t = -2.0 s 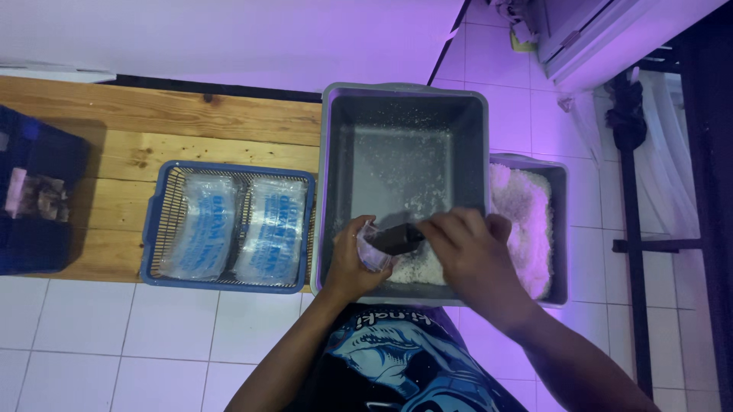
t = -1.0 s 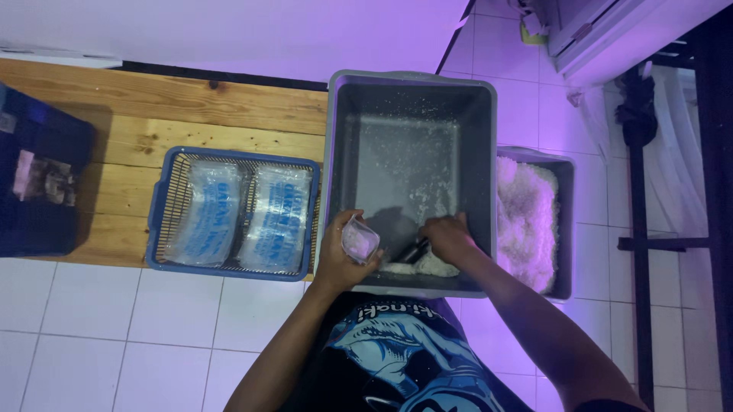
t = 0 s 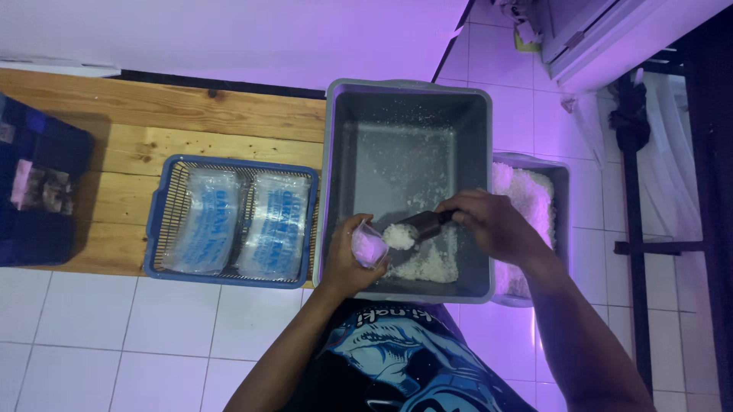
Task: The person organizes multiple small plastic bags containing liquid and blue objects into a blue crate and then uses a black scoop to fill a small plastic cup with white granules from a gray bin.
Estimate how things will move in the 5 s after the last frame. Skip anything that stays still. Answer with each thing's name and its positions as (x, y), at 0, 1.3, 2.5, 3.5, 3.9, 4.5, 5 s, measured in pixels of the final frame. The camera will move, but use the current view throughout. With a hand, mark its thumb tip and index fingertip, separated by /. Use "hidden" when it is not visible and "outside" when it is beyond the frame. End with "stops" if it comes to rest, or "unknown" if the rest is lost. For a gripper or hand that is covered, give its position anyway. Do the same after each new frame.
black scoop: (423, 225) (440, 258) (402, 227) (420, 185) (455, 182) (453, 146) (419, 140)
small clear plastic bag of white granules: (368, 245) (363, 246) (373, 241) (358, 239) (350, 240) (345, 230) (339, 232)
left hand: (386, 261)/(368, 218) (382, 259)/(362, 219) (388, 255)/(371, 213) (376, 252)/(356, 214) (369, 251)/(346, 215) (366, 240)/(342, 205) (360, 239)/(336, 207)
right hand: (453, 214)/(439, 212) (448, 236)/(449, 238) (445, 225)/(429, 217) (445, 205)/(445, 195) (460, 211)/(465, 201) (460, 167)/(458, 169) (425, 173)/(422, 165)

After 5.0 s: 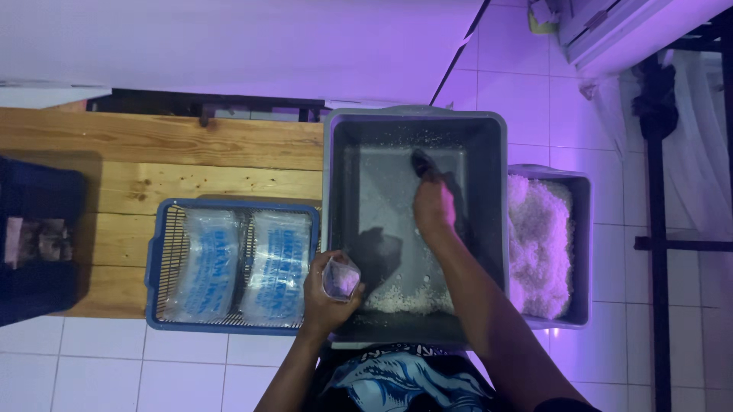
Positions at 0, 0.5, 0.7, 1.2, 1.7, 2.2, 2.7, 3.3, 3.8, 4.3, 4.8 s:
black scoop: (423, 165) (387, 166) (379, 151) (372, 218) (377, 175) (378, 255) (365, 175) (389, 204) (384, 197) (385, 235) (394, 205)
right hand: (430, 202)/(427, 190) (407, 175)/(400, 160) (396, 161)/(390, 149) (392, 211)/(382, 207) (397, 184)/(391, 173) (399, 262)/(395, 252) (379, 186)/(373, 178) (409, 213)/(403, 206) (396, 207)/(397, 204) (409, 245)/(399, 234) (420, 223)/(408, 209)

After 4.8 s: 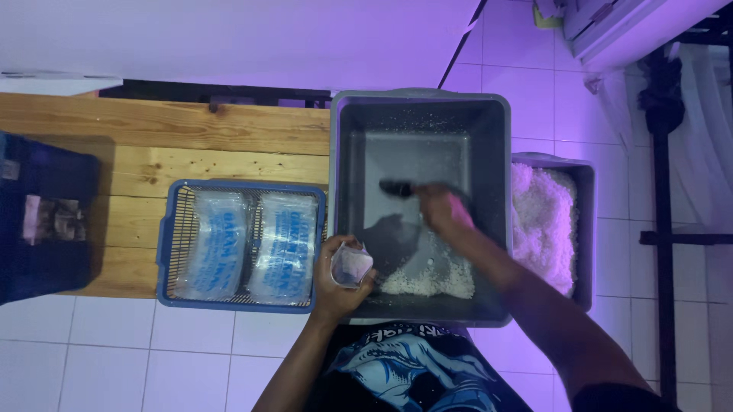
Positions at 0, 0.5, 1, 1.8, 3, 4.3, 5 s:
black scoop: (400, 189) (415, 190) (406, 228) (428, 192) (416, 243) (457, 210) (459, 205)
right hand: (425, 206)/(413, 192) (435, 205)/(429, 194) (431, 238)/(422, 231) (453, 223)/(439, 212) (443, 264)/(431, 253) (462, 241)/(459, 234) (468, 233)/(465, 230)

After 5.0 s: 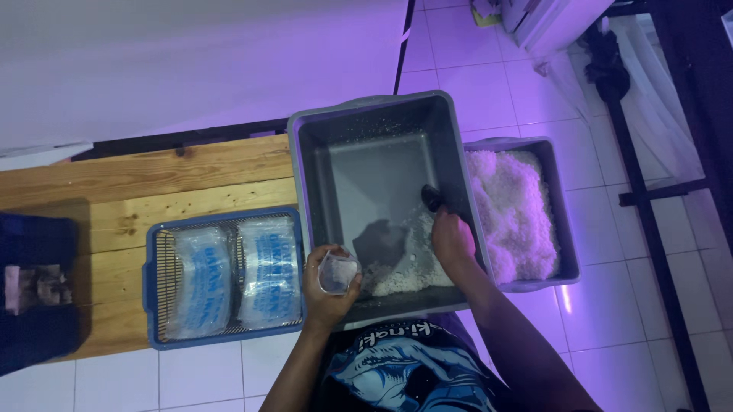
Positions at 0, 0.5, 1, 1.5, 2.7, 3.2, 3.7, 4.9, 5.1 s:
black scoop: (432, 199) (401, 249) (405, 265) (398, 256) (448, 268) (383, 286) hidden (438, 249) (438, 257)
right hand: (445, 224)/(443, 222) (427, 270)/(425, 267) (426, 278)/(421, 272) (420, 275)/(417, 270) (458, 272)/(460, 283) (384, 288)/(392, 291) (446, 260)/(452, 265) (430, 223)/(438, 225) (430, 230)/(433, 231)

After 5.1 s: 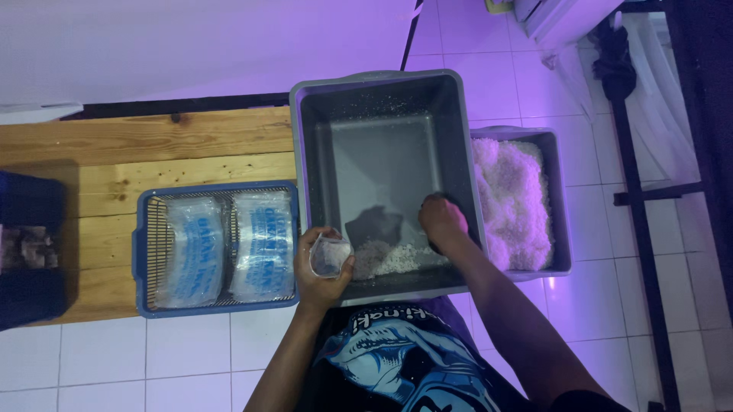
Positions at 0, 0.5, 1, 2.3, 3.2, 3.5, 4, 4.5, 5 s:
black scoop: (435, 241) (425, 247) (372, 250) (354, 249) (356, 255) (373, 252) (408, 237) (368, 213) (359, 222)
small clear plastic bag of white granules: (330, 256) (328, 257) (322, 256) (319, 259) (309, 256) (312, 250) (345, 220) stops
left hand: (354, 257)/(326, 230) (353, 257)/(325, 230) (345, 254)/(316, 229) (341, 260)/(312, 234) (333, 256)/(302, 230) (337, 251)/(309, 224) (362, 227)/(341, 199) (365, 233)/(343, 197) (362, 234)/(340, 198)
right hand: (428, 214)/(431, 216) (412, 223)/(422, 220) (369, 240)/(376, 232) (342, 235)/(353, 229) (368, 242)/(364, 244) (391, 233)/(385, 235) (438, 221)/(428, 222) (403, 209)/(400, 206) (392, 223)/(385, 215)

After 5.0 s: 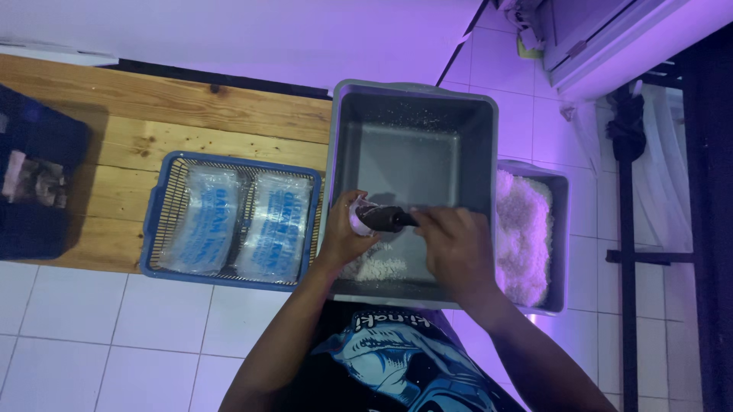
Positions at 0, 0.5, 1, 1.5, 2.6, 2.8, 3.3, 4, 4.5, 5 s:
black scoop: (386, 217) (406, 227) (381, 264) (419, 242) (418, 213) (405, 211) (363, 256) (419, 242) (416, 223) (393, 233)
small clear plastic bag of white granules: (361, 217) (352, 210) (351, 216) (357, 223) (357, 223) (352, 220) (349, 219) (359, 227) (377, 228) (368, 230)
left hand: (378, 233)/(365, 194) (373, 221)/(352, 186) (371, 226)/(349, 193) (373, 235)/(357, 200) (373, 238)/(356, 201) (369, 231)/(350, 198) (370, 228)/(345, 192) (375, 239)/(359, 202) (391, 244)/(375, 205) (388, 241)/(369, 206)
right hand: (418, 225)/(413, 216) (430, 233)/(427, 226) (401, 256)/(395, 255) (452, 235)/(442, 231) (456, 217)/(452, 206) (433, 209)/(426, 202) (383, 246)/(372, 241) (451, 228)/(439, 228) (456, 218)/(453, 216) (436, 247)/(424, 232)

